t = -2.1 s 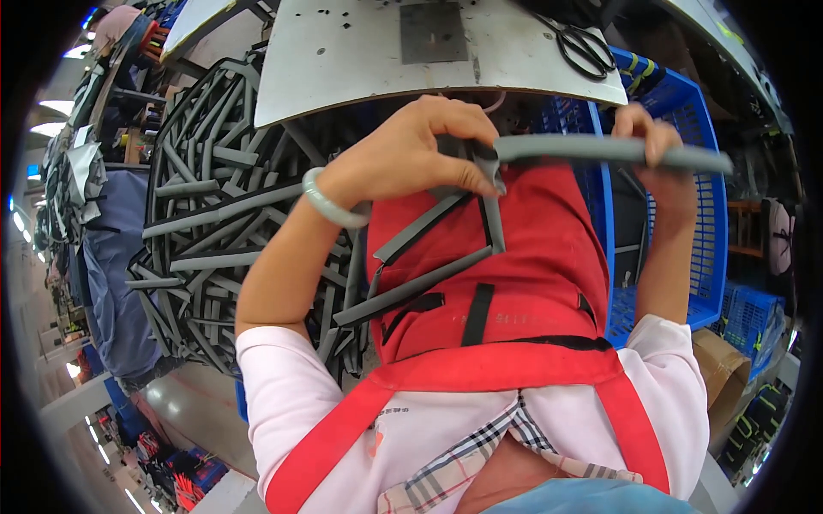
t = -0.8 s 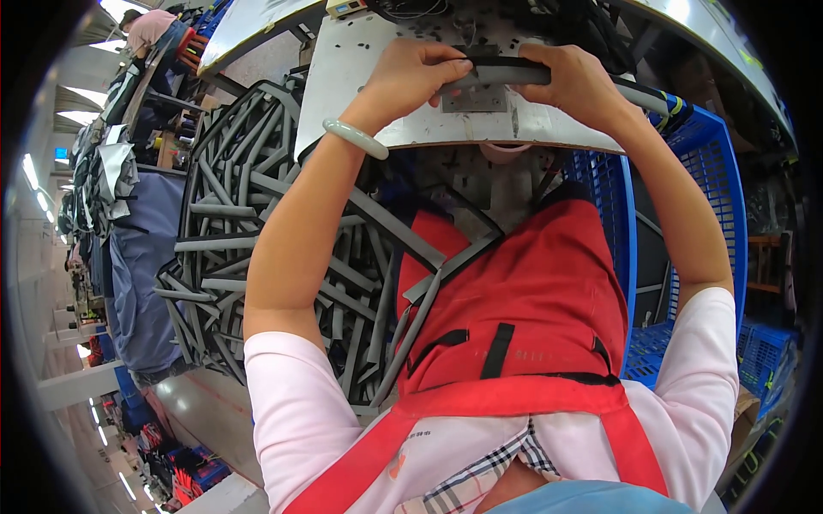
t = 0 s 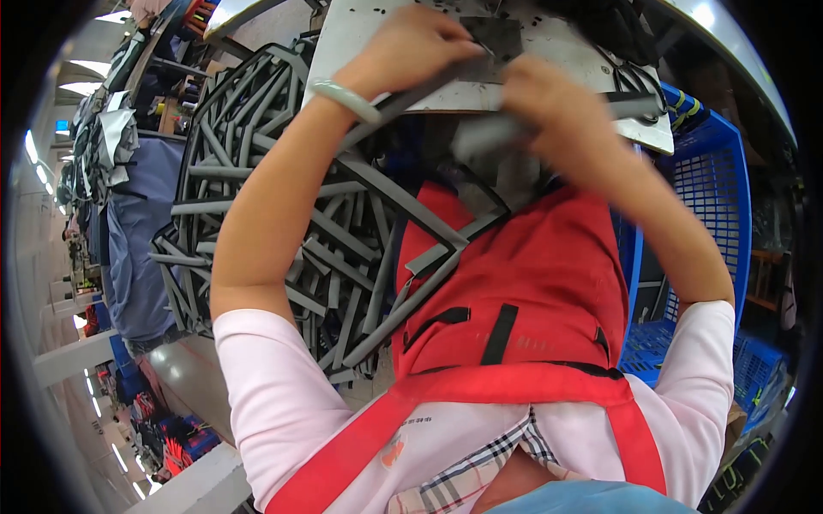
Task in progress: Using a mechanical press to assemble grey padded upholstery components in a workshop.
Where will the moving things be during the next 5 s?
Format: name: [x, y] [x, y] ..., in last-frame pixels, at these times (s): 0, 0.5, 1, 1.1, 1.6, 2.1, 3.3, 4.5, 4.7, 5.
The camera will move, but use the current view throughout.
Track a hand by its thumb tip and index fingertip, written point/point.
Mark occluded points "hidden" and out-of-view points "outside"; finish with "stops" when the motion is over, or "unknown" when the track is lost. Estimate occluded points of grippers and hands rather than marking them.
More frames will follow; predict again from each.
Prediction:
chain of grey padded strips: [399, 199] [469, 186] [452, 247] [453, 247] [452, 241] [357, 164] [562, 209] [359, 248] [360, 249] [360, 237]
bunch of grey padded strips: [514, 128] [574, 110] [597, 92] [590, 75] [579, 43] [606, 20] [579, 126] [597, 41] [597, 37] [595, 29]
left hand: [480, 51]/[466, 50] [459, 93]/[453, 72] [481, 84]/[480, 78] [479, 63]/[473, 63] [473, 32]/[468, 31] [462, 7]/[465, 14] [501, 257]/[515, 197] [482, 39]/[473, 41] [484, 33]/[476, 35] [479, 22]/[477, 23]
right hand: [519, 123]/[508, 107] [585, 128]/[587, 99] [591, 103]/[588, 62] [586, 95]/[585, 61] [575, 63]/[574, 25] [604, 44]/[608, 18] [577, 150]/[578, 112] [583, 75]/[588, 33] [583, 64]/[591, 25] [580, 56]/[585, 18]

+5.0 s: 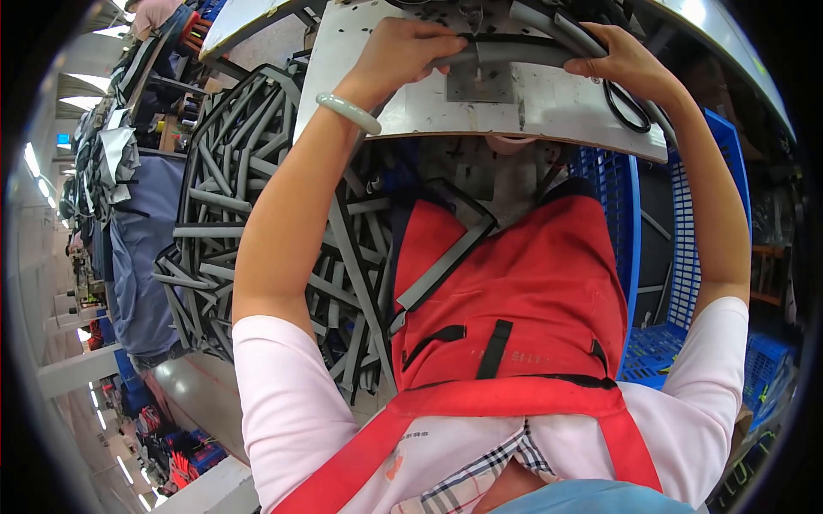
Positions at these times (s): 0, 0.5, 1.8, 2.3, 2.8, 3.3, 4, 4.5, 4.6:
chain of grey padded strips: [354, 263] [356, 248] [272, 202] [352, 297] [356, 284] [352, 291] [349, 275] [380, 291] [402, 293]
bunch of grey padded strips: hidden hidden [555, 125] [537, 65] [530, 39] [525, 50] [522, 38] [546, 115] [567, 125]
left hand: [460, 42]/[459, 42] [460, 69]/[455, 67] [483, 129]/[478, 120] [473, 63]/[463, 61] [463, 41]/[457, 37] [459, 48]/[453, 54] [444, 50]/[435, 49] [562, 84]/[549, 81] [552, 70]/[542, 69]
right hand: [565, 68]/[569, 27] [691, 144]/[695, 105] [552, 136]/[549, 102] [531, 75]/[529, 41] [526, 45]/[522, 14] [526, 55]/[527, 23] [511, 46]/[518, 15] [420, 197]/[420, 187] [443, 172]/[444, 164]

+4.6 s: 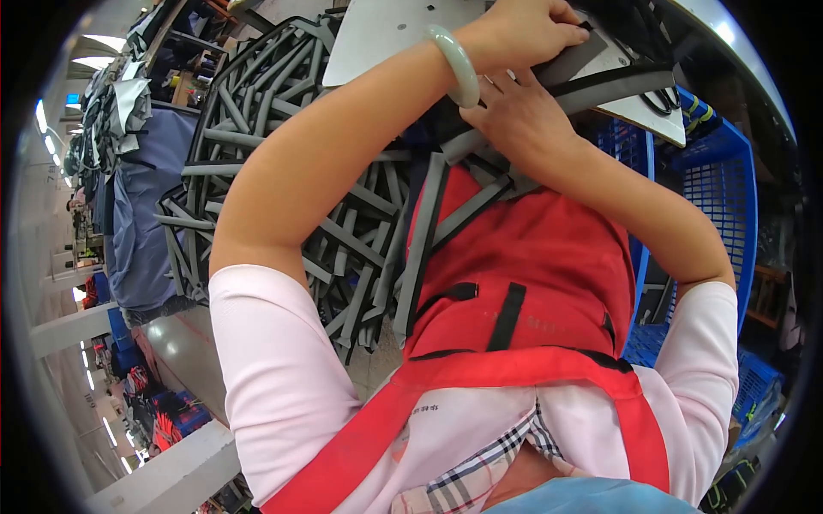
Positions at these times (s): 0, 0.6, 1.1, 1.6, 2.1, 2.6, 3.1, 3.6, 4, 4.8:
chain of grey padded strips: [422, 231] [439, 196] [388, 202] [417, 172] [418, 166] [415, 179] [401, 175] [464, 164] [501, 93] [493, 13]
bunch of grey padded strips: [598, 87] [598, 103] [600, 49] [594, 31] [590, 13] [611, 13] [537, 140] [594, 131] [601, 102] [585, 17]
left hand: [588, 36]/[577, 37] [484, 113]/[504, 154] [499, 31]/[493, 29] [499, 10]/[492, 10] outside/[495, 0] outside [508, 74]/[497, 93] [521, 145]/[524, 159] [516, 82]/[511, 82] [512, 5]/[505, 7]
right hand: [477, 115]/[478, 108] [581, 135]/[585, 86] [593, 65]/[594, 37] [587, 47]/[590, 20] [585, 28]/outside [613, 36]/[615, 10] [553, 148]/[540, 118] [580, 173]/[571, 110] [594, 126]/[609, 102] [581, 38]/[595, 5]

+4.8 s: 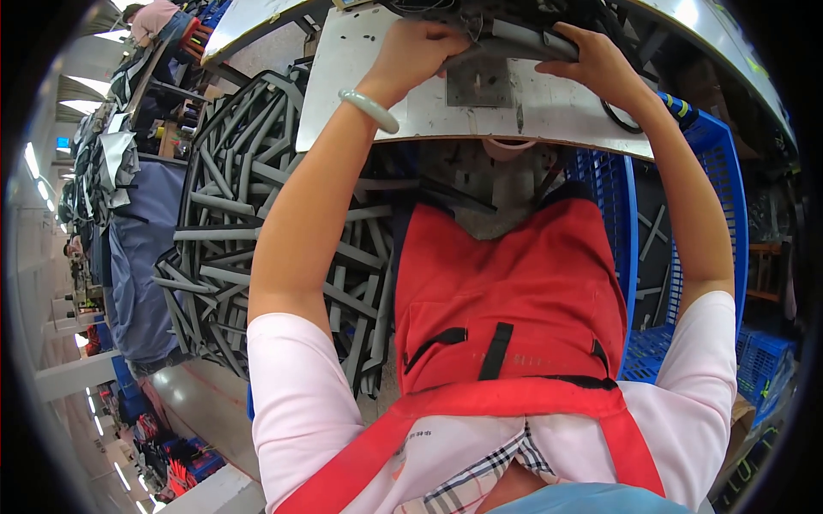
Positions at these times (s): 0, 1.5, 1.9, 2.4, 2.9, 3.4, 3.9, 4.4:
chain of grey padded strips: [453, 58] [401, 190] [402, 189] [548, 131] [421, 155] [404, 174] [384, 122] [514, 238]
bunch of grey padded strips: [547, 45] [585, 57] [577, 38] [580, 167] [609, 96] [596, 62] [670, 85] hidden
left hand: [471, 47]/[465, 48] [469, 66]/[464, 65] [460, 46]/[459, 45] [558, 97]/[546, 94] [484, 108]/[487, 112] [467, 59]/[463, 57] [392, 54]/[395, 53] [580, 186]/[576, 196]
right hand: [545, 68]/[556, 28] [585, 86]/[589, 36] [578, 66]/[582, 26] [487, 211]/[485, 201] [611, 134]/[607, 90] [589, 87]/[584, 61] [671, 118]/[673, 79] [531, 243]/[524, 227]

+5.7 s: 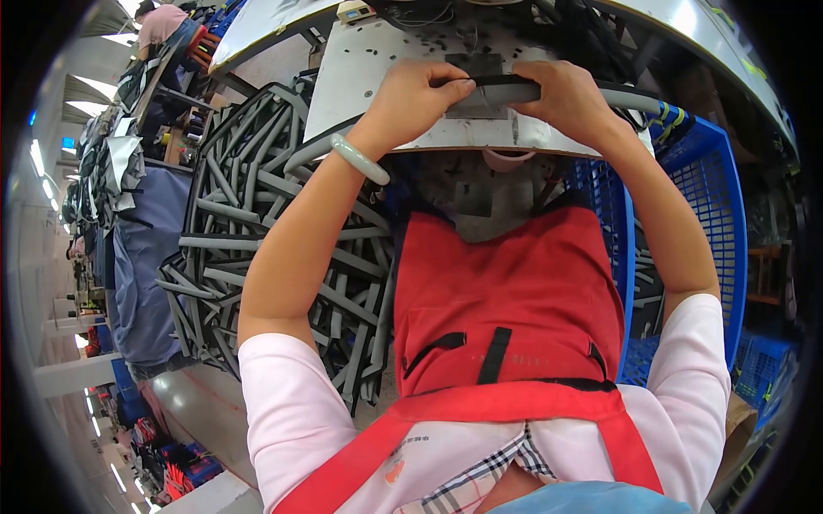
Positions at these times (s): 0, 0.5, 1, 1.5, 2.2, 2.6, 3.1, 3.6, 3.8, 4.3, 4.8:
chain of grey padded strips: [311, 152] [315, 139] [381, 249] [403, 216] [445, 95] [435, 81] [409, 202] [241, 221] [250, 202] [266, 168] [265, 167]
bunch of grey padded strips: [527, 91] [517, 66] [509, 145] [567, 138] [538, 83] [533, 59] [515, 154] [587, 113] [576, 116] [570, 69] [565, 47]
left hand: [471, 88]/[464, 85] [466, 64]/[459, 65] [497, 118]/[489, 113] [462, 138]/[465, 165] [472, 76]/[469, 79] [463, 54]/[466, 60] [538, 107]/[531, 104] [451, 142]/[448, 155] [470, 127]/[467, 135] [471, 74]/[467, 75] [456, 52]/[457, 54]
right hand: [518, 104]/[517, 74] [507, 75]/[504, 45] [443, 217]/[438, 207] [556, 159]/[563, 130] [523, 100]/[523, 65] [517, 80]/[517, 43] [457, 194]/[453, 184] [589, 124]/[556, 79] [578, 130]/[561, 88] [553, 92]/[553, 43] [570, 84]/[553, 42]

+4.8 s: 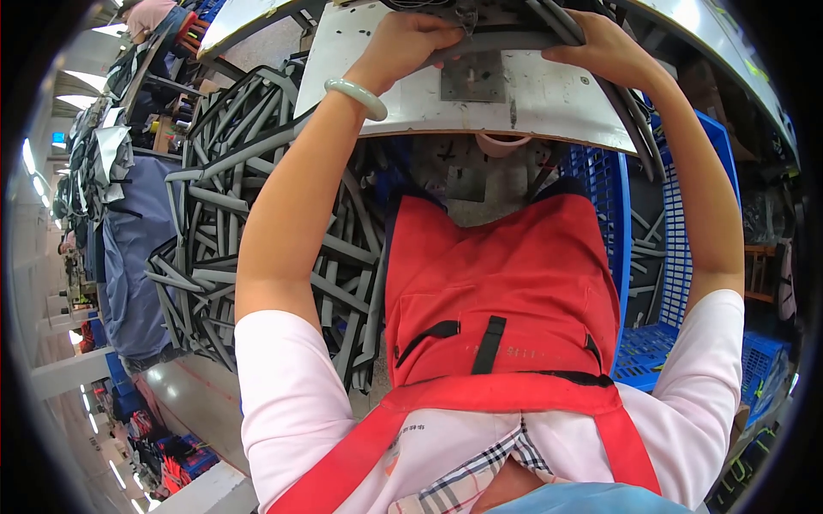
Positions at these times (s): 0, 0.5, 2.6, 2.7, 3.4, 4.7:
chain of grey padded strips: [251, 152] [290, 173] [382, 149] [400, 159] [270, 151] [438, 154]
bunch of grey padded strips: [568, 31] [573, 175] [526, 134] [511, 173] [617, 89] hidden
left hand: [453, 32]/[454, 35] [558, 105]/[545, 99] [468, 74]/[457, 70] [481, 91]/[467, 87] [461, 99]/[457, 93] [446, 132]/[439, 125]
right hand: [573, 68]/[557, 25] [479, 172]/[472, 156] [549, 141]/[541, 108] [531, 176]/[520, 148] [607, 113]/[610, 96] [681, 183]/[700, 163]

